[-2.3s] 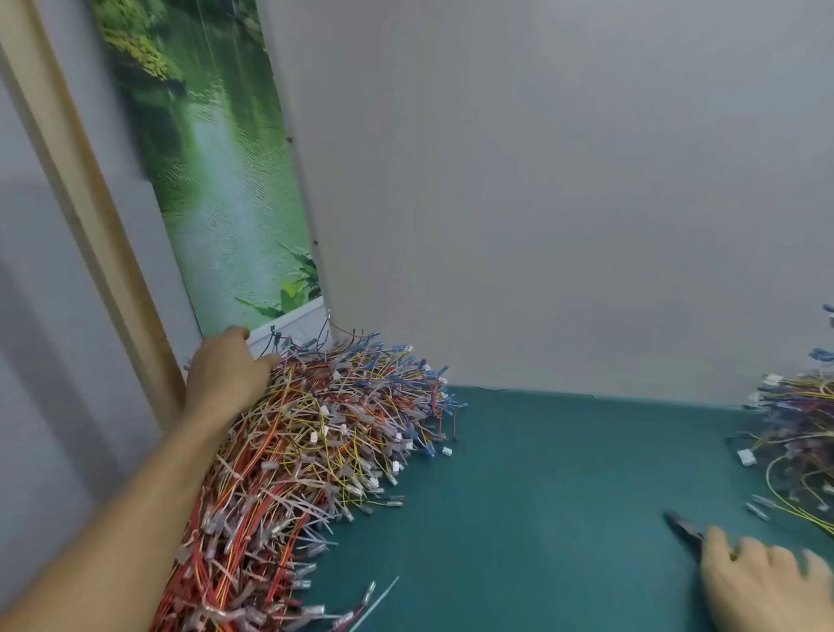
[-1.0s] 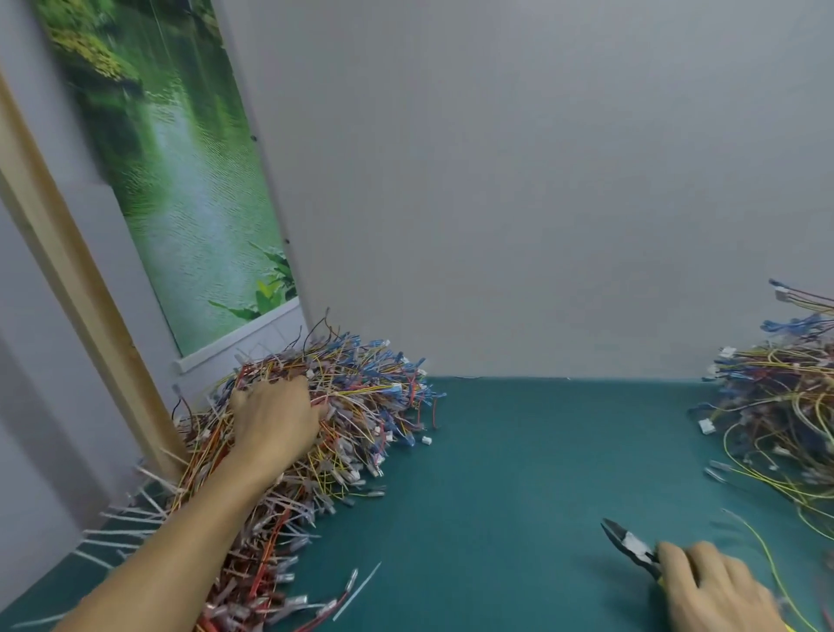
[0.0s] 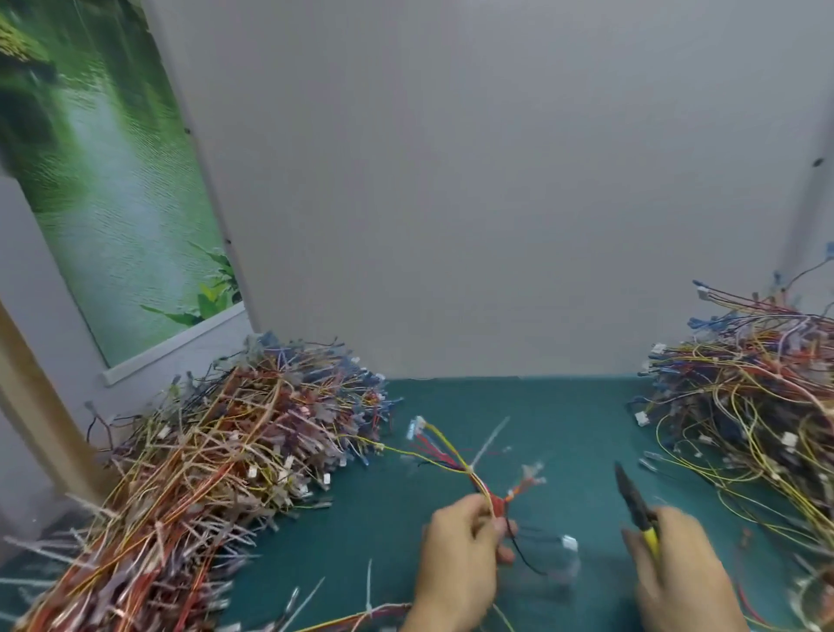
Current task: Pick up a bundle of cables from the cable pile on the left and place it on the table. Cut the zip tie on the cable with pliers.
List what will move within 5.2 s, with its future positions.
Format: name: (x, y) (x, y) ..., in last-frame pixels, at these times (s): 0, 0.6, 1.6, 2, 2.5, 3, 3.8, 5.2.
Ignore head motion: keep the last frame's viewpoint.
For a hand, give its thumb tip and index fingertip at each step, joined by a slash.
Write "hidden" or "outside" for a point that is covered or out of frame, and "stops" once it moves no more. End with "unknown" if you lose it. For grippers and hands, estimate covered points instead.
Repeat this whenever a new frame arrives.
yellow-handled cutting pliers: (645, 524) (458, 470) (486, 467) (482, 463) (479, 472) (506, 491) (496, 481) (640, 508)
zip-tied bundle of multicolored cables: (469, 560) (464, 583) (462, 590) (461, 586) (460, 602) (480, 613) (474, 595) outside
left hand: (495, 526)/(510, 524) (433, 476)/(424, 478) (360, 429)/(364, 402) (358, 391)/(366, 385) (359, 375)/(370, 362) (338, 432)/(345, 408) (326, 424)/(334, 422) unknown
right hand: (625, 541)/(633, 530) (451, 485)/(469, 476) (492, 473)/(497, 473) (492, 472)/(496, 472) (489, 486)/(497, 485) (514, 504)/(513, 491) (509, 481)/(509, 475) (635, 533)/(649, 522)

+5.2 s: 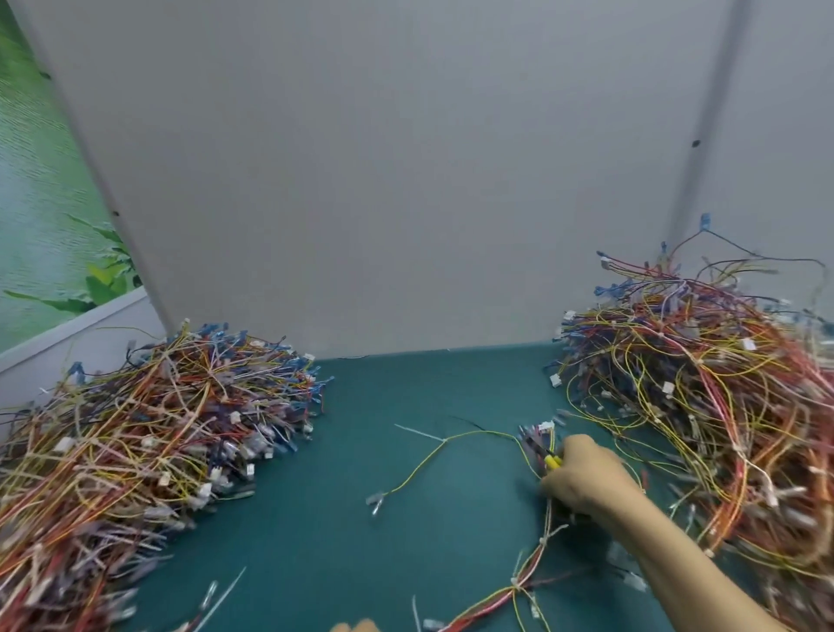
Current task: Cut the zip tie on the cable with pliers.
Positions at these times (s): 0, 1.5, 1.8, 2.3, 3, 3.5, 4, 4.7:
yellow-handled cutting pliers: (550, 460) (542, 475) (569, 499) (570, 494) (591, 504) (577, 501) (559, 501) (551, 494)
zip-tied bundle of multicolored cables: (516, 586) (479, 596) (476, 587) (455, 564) (454, 537) (457, 585) (457, 599) (475, 594)
right hand: (546, 482)/(557, 472) (522, 481)/(546, 483) (538, 481)/(546, 490) (526, 467)/(546, 461) (555, 482)/(575, 467) (535, 501)/(554, 489) (525, 498)/(543, 493) (531, 500)/(550, 498)

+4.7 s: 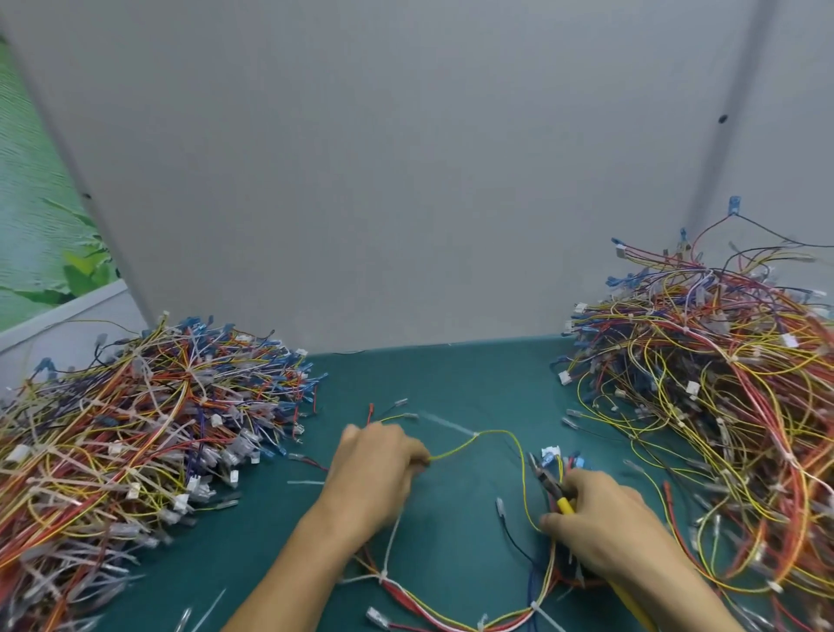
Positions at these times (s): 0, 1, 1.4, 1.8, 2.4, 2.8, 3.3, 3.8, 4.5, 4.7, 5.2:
yellow-handled cutting pliers: (566, 507) (583, 524) (577, 503) (596, 477) (580, 509) (578, 532) (571, 533) stops
zip-tied bundle of multicolored cables: (482, 620) (456, 560) (440, 566) (449, 570) (457, 559) (450, 556) stops
left hand: (418, 444)/(429, 440) outside (506, 582)/(514, 542) (514, 497)/(537, 492) (523, 496)/(519, 508) (507, 491)/(511, 501) (515, 492)/(519, 501) (506, 498)/(515, 511) (499, 492)/(513, 493) (500, 492)/(518, 496) (504, 493)/(520, 495)
right hand: (544, 514)/(565, 511) (531, 494)/(553, 523) (553, 520)/(561, 510) (567, 475)/(548, 445) (582, 516)/(576, 503) (602, 516)/(576, 500) (593, 518)/(570, 495) (614, 610)/(601, 567) (626, 598)/(609, 560) (626, 601)/(607, 564) (584, 524)/(570, 519)

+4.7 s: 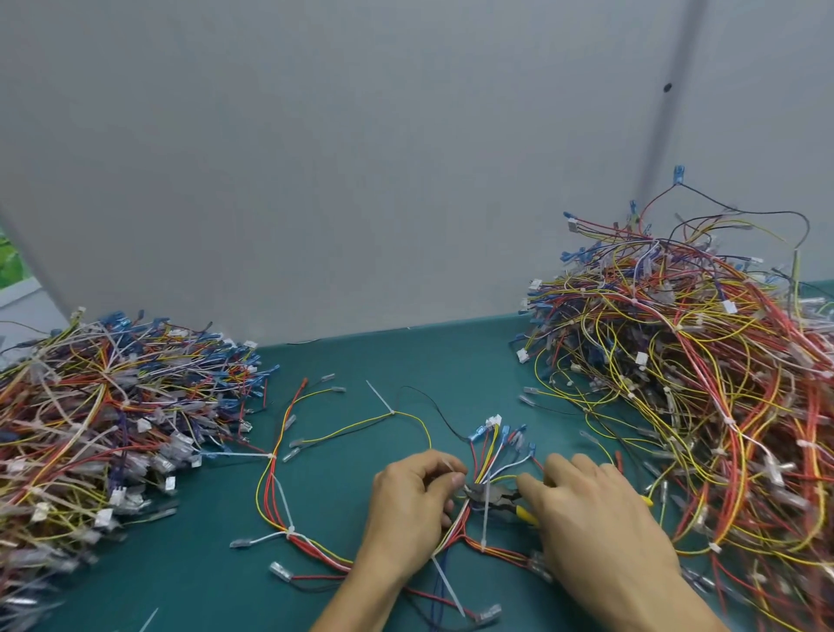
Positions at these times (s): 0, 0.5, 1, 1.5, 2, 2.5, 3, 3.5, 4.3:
yellow-handled cutting pliers: (521, 511) (522, 515) (538, 511) (579, 513) (554, 586) (556, 571) (550, 573) (549, 574) (499, 535)
zip-tied bundle of multicolored cables: (401, 549) (402, 549) (403, 560) (404, 560) (407, 553) (407, 554) (408, 553) (408, 552) (384, 563)
left hand: (455, 476)/(472, 479) (459, 477)/(474, 478) (411, 450)/(433, 453) (476, 509)/(483, 498) (487, 513)/(490, 520) (485, 506)/(490, 516) (485, 507)/(490, 516) (484, 508)/(487, 518) (375, 519)/(378, 511)
right hand: (579, 574)/(560, 541) (538, 502)/(524, 497) (542, 510)/(540, 502) (586, 523)/(593, 523) (567, 591)/(566, 577) (560, 570)/(567, 556) (561, 569)/(549, 545) (561, 567)/(553, 558) (559, 583)/(532, 548)

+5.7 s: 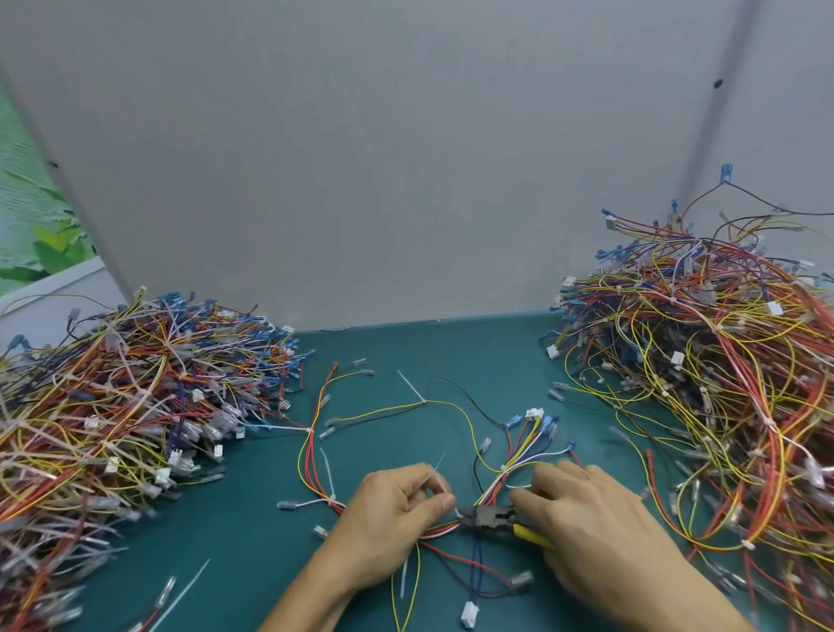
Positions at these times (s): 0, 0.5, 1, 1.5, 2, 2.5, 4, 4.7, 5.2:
yellow-handled cutting pliers: (521, 529) (522, 529) (517, 524) (494, 513) (484, 533) (476, 544) (458, 526) (498, 534) (455, 554)
zip-tied bundle of multicolored cables: (417, 533) (416, 535) (411, 539) (410, 540) (413, 538) (411, 536) (411, 537) (489, 581) (469, 584)
left hand: (451, 495)/(442, 509) (449, 492)/(445, 507) (400, 452)/(397, 472) (400, 543)/(416, 521) (410, 499)/(408, 507) (407, 502)/(404, 513) (301, 427)/(295, 445) (380, 518)/(396, 483) (391, 518)/(392, 521)
right hand: (550, 553)/(550, 537) (565, 575)/(556, 550) (539, 571)/(542, 541) (503, 492)/(495, 473) (486, 515)/(485, 506) (484, 535)/(472, 512) (452, 562)/(457, 529) (489, 538)/(479, 512) (455, 552)/(463, 543)

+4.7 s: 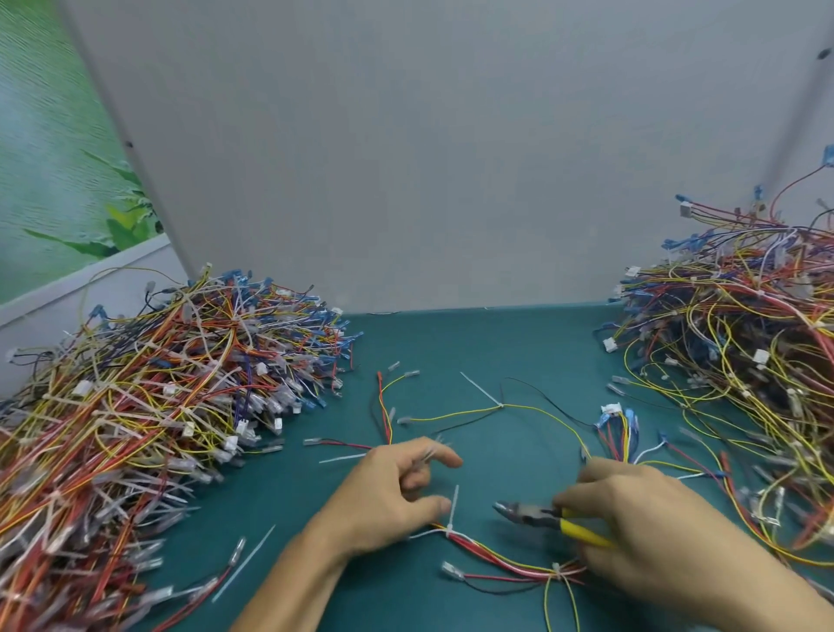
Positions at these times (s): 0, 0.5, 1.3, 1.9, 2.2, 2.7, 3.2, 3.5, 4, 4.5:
yellow-handled cutting pliers: (566, 525) (519, 540) (513, 552) (508, 556) (512, 555) (549, 579) (570, 586) (554, 540) (469, 507) (469, 504)
zip-tied bundle of multicolored cables: (555, 571) (533, 572) (535, 566) (534, 568) (534, 567) (558, 599) (569, 608) (567, 605) (553, 586) (549, 578)
left hand: (441, 499)/(457, 466) (452, 500)/(453, 503) (451, 495)/(449, 502) (451, 494)/(447, 502) (419, 450)/(408, 453) (348, 425)/(361, 424) (402, 501)/(424, 480) (411, 488)/(425, 460) (416, 468)/(411, 474) (418, 471)/(416, 473)
right hand: (557, 528)/(543, 501) (519, 539)/(528, 531) (489, 559)/(506, 529) (496, 560)/(502, 532) (500, 564)/(510, 533) (549, 577)/(536, 547) (576, 601)/(580, 617) (539, 586)/(551, 556) (455, 504)/(471, 486) (464, 494)/(470, 481)

